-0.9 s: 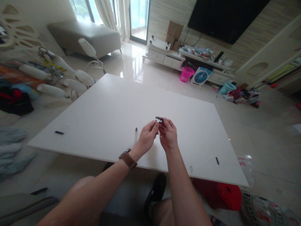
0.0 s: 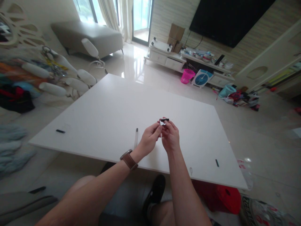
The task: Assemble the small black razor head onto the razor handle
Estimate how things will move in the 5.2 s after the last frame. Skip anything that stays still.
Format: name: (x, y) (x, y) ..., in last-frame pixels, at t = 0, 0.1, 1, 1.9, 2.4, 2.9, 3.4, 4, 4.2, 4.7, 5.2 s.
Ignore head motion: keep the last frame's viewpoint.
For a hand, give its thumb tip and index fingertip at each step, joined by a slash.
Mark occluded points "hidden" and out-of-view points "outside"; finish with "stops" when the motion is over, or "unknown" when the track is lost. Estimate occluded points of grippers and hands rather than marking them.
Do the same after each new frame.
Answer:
silver and black razor handle: (161, 125) (161, 125) (160, 126) (158, 124) (157, 124) (157, 125) (156, 125) (158, 124) (157, 125) (152, 138) (148, 139)
small black razor head: (165, 120) (165, 120) (162, 123) (160, 120) (159, 121) (158, 121) (158, 122) (160, 121) (160, 121) (156, 123) (150, 125)
left hand: (163, 126)/(161, 134) (162, 125)/(161, 133) (162, 126)/(158, 135) (160, 124)/(158, 133) (160, 125)/(159, 132) (158, 125)/(160, 131) (158, 125)/(159, 131) (160, 124)/(160, 132) (159, 123)/(157, 132) (155, 123)/(151, 134) (150, 124)/(145, 135)
right hand: (165, 121)/(165, 119) (165, 121)/(164, 119) (165, 121)/(165, 122) (165, 123)/(162, 122) (164, 123)/(164, 124) (162, 124)/(162, 124) (160, 126)/(162, 126) (163, 124)/(163, 121) (160, 125)/(162, 119) (159, 124)/(158, 118) (152, 126)/(153, 120)

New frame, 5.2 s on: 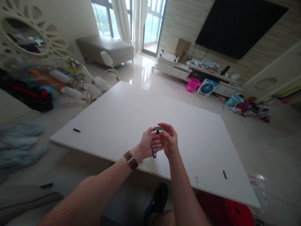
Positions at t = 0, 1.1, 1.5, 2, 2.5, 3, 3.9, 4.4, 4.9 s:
silver and black razor handle: (156, 143) (157, 140) (161, 130) (160, 131) (181, 135) (178, 139) (174, 138) (158, 135) (160, 136)
small black razor head: (159, 129) (166, 129) (173, 126) (173, 127) (172, 125) (171, 125) (172, 124) (168, 126) (169, 127)
left hand: (158, 128)/(153, 138) (161, 127)/(163, 135) (153, 123)/(158, 127) (158, 125)/(160, 130) (158, 126)/(160, 131) (159, 127)/(160, 131) (162, 127)/(163, 127) (166, 132)/(164, 130) (168, 133)/(164, 131)
right hand: (161, 130)/(161, 125) (165, 130)/(164, 128) (172, 127)/(172, 126) (171, 127)/(172, 127) (169, 128)/(171, 126) (168, 128)/(170, 126) (171, 125)/(170, 124) (167, 127)/(167, 125) (168, 127)/(169, 125)

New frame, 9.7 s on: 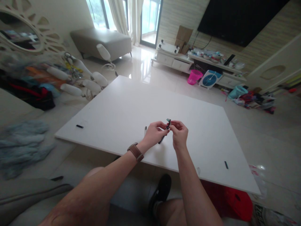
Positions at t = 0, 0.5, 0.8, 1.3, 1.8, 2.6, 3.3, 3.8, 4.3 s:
silver and black razor handle: (165, 133) (165, 133) (164, 134) (165, 134) (163, 133) (162, 133) (164, 133) (168, 129) (169, 128)
small black razor head: (169, 120) (168, 119) (168, 119) (167, 120) (165, 120) (164, 120) (164, 121) (170, 118) (176, 119)
left hand: (170, 131)/(169, 129) (170, 130)/(168, 127) (169, 130)/(168, 128) (170, 130)/(168, 128) (166, 122)/(166, 128) (164, 122)/(165, 127) (163, 125)/(164, 127) (169, 137)/(170, 135) (183, 148)/(185, 137)
right hand: (169, 125)/(171, 122) (169, 123)/(171, 121) (170, 124)/(171, 122) (169, 124)/(170, 122) (166, 123)/(168, 122) (164, 124)/(166, 123) (163, 125)/(165, 124) (169, 123)/(172, 124) (172, 122)/(168, 122)

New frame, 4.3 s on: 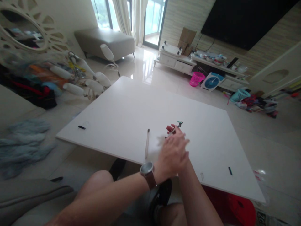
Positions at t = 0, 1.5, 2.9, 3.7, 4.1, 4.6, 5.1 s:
silver and black razor handle: (173, 131) (179, 136) (168, 136) (168, 138) (169, 139) (169, 139) (172, 137)
small black razor head: (180, 122) (180, 126) (168, 125) (170, 128) (171, 127) (172, 128) (174, 128)
left hand: (189, 154)/(191, 143) (186, 165)/(195, 168) (186, 172)/(185, 173) (186, 172)/(185, 172) (187, 174)/(186, 174) (186, 173)/(186, 173) (184, 179)/(193, 175)
right hand: (176, 125)/(172, 125) (189, 131)/(185, 137) (175, 129)/(172, 130) (176, 132)/(173, 131) (176, 133)/(173, 132) (175, 133)/(173, 131) (179, 131)/(175, 129)

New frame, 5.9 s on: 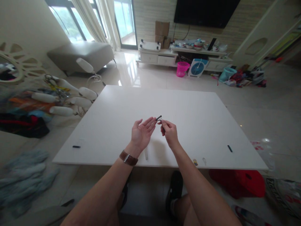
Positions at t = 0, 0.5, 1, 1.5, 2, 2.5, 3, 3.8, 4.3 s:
silver and black razor handle: (162, 127) (162, 128) (160, 128) (161, 124) (160, 126) (159, 121) (153, 122) (162, 131) (157, 129)
small black razor head: (159, 117) (155, 121) (164, 96) (164, 96) (164, 96) (164, 96) (164, 97) (219, 144) (218, 151)
left hand: (144, 119)/(153, 118) (147, 121)/(153, 118) (148, 122)/(151, 118) (158, 132)/(158, 124) (164, 129)/(165, 132) (161, 121)/(165, 125) (153, 121)/(158, 126) (163, 130)/(169, 132) (158, 129)/(165, 131)
right hand: (162, 119)/(158, 124) (158, 123)/(156, 128) (156, 124)/(154, 130) (161, 120)/(159, 121) (167, 123)/(163, 125) (175, 111)/(175, 110) (164, 99)/(163, 98) (217, 145)/(217, 145) (221, 155)/(220, 154)

